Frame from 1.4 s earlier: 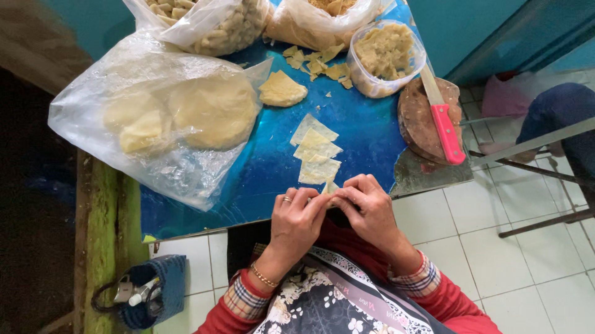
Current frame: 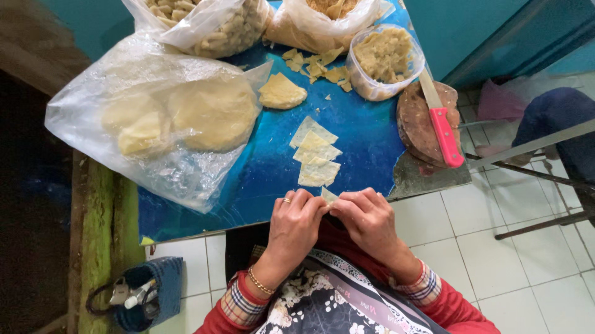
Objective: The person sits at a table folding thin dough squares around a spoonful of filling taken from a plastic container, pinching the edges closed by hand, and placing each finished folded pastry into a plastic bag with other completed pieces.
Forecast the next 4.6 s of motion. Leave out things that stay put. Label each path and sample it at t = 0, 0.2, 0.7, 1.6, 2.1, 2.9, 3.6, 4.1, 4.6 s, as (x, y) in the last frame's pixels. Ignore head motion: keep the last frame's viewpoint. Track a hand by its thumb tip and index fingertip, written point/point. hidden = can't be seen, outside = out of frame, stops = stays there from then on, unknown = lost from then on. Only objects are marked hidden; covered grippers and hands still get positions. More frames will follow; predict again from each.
small plastic spoon: hidden hidden (342, 2) (342, 2) (342, 2) (342, 2) (342, 2) (342, 2) outside
left hand: (325, 205)/(323, 205) (324, 205)/(323, 200) (326, 201)/(321, 204) (323, 199)/(322, 190) (316, 199)/(310, 191) (172, 35)/(166, 37) (308, 196)/(309, 182) stops
right hand: (333, 210)/(335, 203) (332, 206)/(334, 199) (333, 203)/(334, 198) (333, 195)/(332, 186) (327, 202)/(329, 183) (364, 157)/(362, 144) (349, 120)/(351, 115) (382, 29)/(384, 14) outside

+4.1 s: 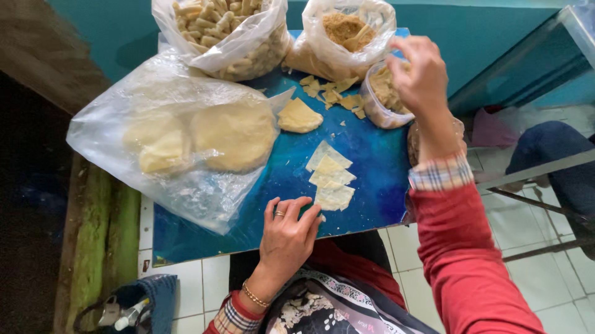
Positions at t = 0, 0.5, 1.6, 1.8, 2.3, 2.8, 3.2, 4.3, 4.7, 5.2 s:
thin dough wrapper: (333, 197) (333, 197) (333, 197) (333, 197) (333, 197) (333, 197) (333, 197) (331, 194) (327, 195) (325, 206)
small plastic spoon: (362, 35) (368, 29) (364, 145) (350, 182) (345, 189) (371, 82) (360, 37) stops
left hand: (318, 220)/(317, 208) (320, 219)/(317, 207) (310, 201)/(310, 193) (322, 205)/(327, 189) (326, 207)/(333, 193) (311, 211)/(310, 201) (320, 209)/(312, 203) (326, 206)/(328, 199) (320, 198)/(318, 195) (321, 214)/(321, 213)
right hand: (391, 61)/(394, 47) (387, 21)/(387, 23) (385, 135)/(379, 137) (366, 172)/(361, 171) (356, 193)/(355, 185) (403, 80)/(397, 83) (359, 65)/(364, 45) (335, 209)/(333, 194) (332, 201)/(327, 196) (329, 216)/(331, 209)

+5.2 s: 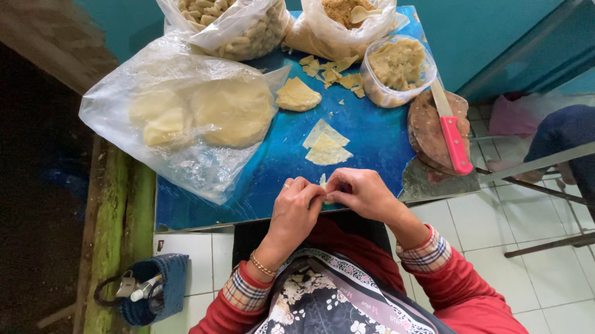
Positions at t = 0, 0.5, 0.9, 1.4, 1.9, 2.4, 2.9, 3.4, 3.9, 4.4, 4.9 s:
thin dough wrapper: (323, 185) (322, 183) (325, 183) (326, 186) (328, 184) (326, 175) (321, 167) (325, 175) (312, 174) (306, 164) (306, 165)
left hand: (321, 194)/(322, 194) (320, 198)/(318, 193) (322, 189)/(318, 188) (323, 195)/(322, 194) (326, 189)/(324, 185) (320, 179)/(321, 170) (316, 174)/(314, 168) (321, 185)/(316, 168) (310, 181)/(312, 171) (302, 169)/(305, 157) (302, 168)/(306, 156)
right hand: (330, 198)/(333, 191) (327, 194)/(327, 189) (330, 196)/(331, 189) (334, 189)/(335, 184) (333, 191)/(333, 178) (332, 181)/(328, 163) (328, 183)/(322, 152) (331, 183)/(331, 172) (319, 182)/(321, 172) (391, 101)/(400, 93) (334, 172)/(309, 153)

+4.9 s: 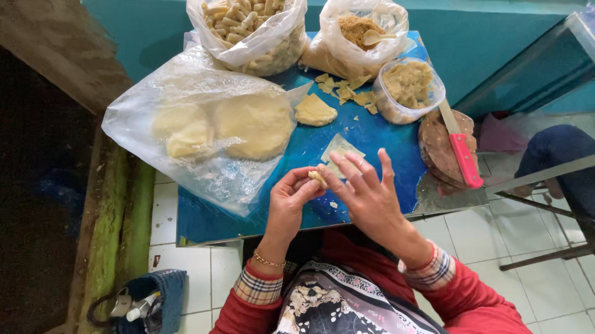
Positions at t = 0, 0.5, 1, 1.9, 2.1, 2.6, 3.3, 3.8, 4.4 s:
thin dough wrapper: (317, 178) (325, 181) (322, 185) (322, 183) (318, 180) (316, 182) (353, 195) (355, 199) (356, 200)
left hand: (313, 181)/(316, 170) (317, 185)/(321, 174) (313, 186)/(318, 178) (314, 184)/(316, 174) (310, 183)/(314, 174) (308, 184)/(311, 175) (348, 203)/(347, 193) (348, 206)/(348, 206) (352, 207)/(354, 204)
right hand: (346, 185)/(323, 166) (354, 187)/(337, 172) (341, 201)/(327, 187) (379, 156)/(372, 139) (344, 196)/(319, 178) (351, 195)/(333, 187) (359, 201)/(362, 195) (358, 205)/(363, 200) (359, 206)/(363, 201)

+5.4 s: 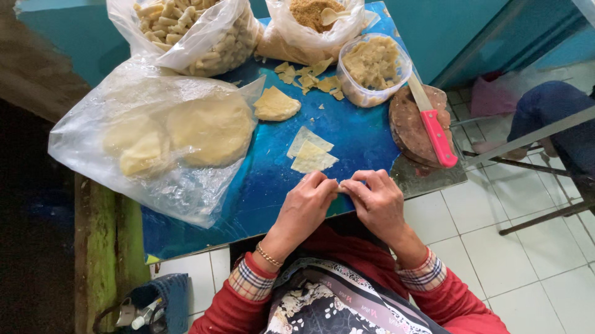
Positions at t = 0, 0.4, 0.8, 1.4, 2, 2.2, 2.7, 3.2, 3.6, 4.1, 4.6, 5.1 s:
thin dough wrapper: (338, 187) (339, 175) outside hidden hidden hidden hidden hidden hidden hidden hidden hidden
small plastic spoon: (333, 16) (333, 16) (333, 16) (333, 16) (333, 16) (333, 16) (337, 9) (326, 19) (355, 2) (325, 147) (317, 152) (349, 19)
left hand: (335, 195)/(335, 185) (300, 185)/(302, 174) (334, 219)/(327, 185) (307, 221)/(317, 211) (306, 6)/outside (311, 34)/(313, 25) (305, 173)/(306, 168) (304, 174)/(302, 167) (304, 173)/(302, 168) (300, 167)/(302, 150) (310, 171)/(315, 155) (316, 172)/(314, 153)
right hand: (346, 188)/(345, 182) (340, 179)/(341, 165) outside (357, 86)/(352, 69) (382, 100)/(382, 89) (361, 13)/(361, 13) outside/(351, 1) (331, 9)/(331, 10) outside/(370, 0) (341, 136)/(339, 133) (342, 153)/(330, 144) (376, 17)/(377, 11)

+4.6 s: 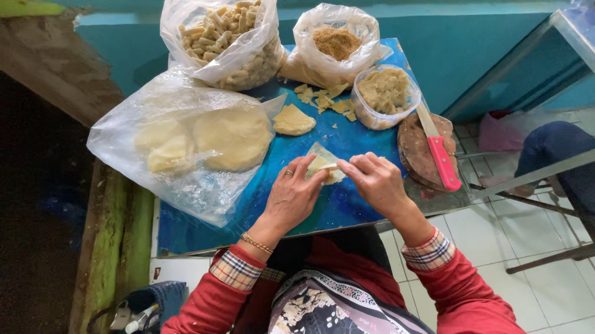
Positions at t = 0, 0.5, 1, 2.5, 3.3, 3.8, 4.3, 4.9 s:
thin dough wrapper: (332, 176) (332, 176) (332, 176) (319, 172) (327, 189) (329, 190) (334, 198) (331, 192)
small plastic spoon: (328, 166) (365, 51) (349, 49) stops
left hand: (319, 186)/(325, 172) (324, 188)/(324, 170) (315, 185)/(308, 182) (312, 177)/(311, 168) (327, 203)/(327, 201) (325, 198)/(322, 197) (332, 202)/(326, 205) (330, 195)/(331, 190)
right hand: (351, 172)/(340, 162) (390, 51)/(391, 46) (350, 142)/(354, 145) (326, 180)/(322, 172) (333, 198)/(333, 192) (334, 204)/(333, 197) (342, 203)/(344, 199) (340, 210)/(339, 194)

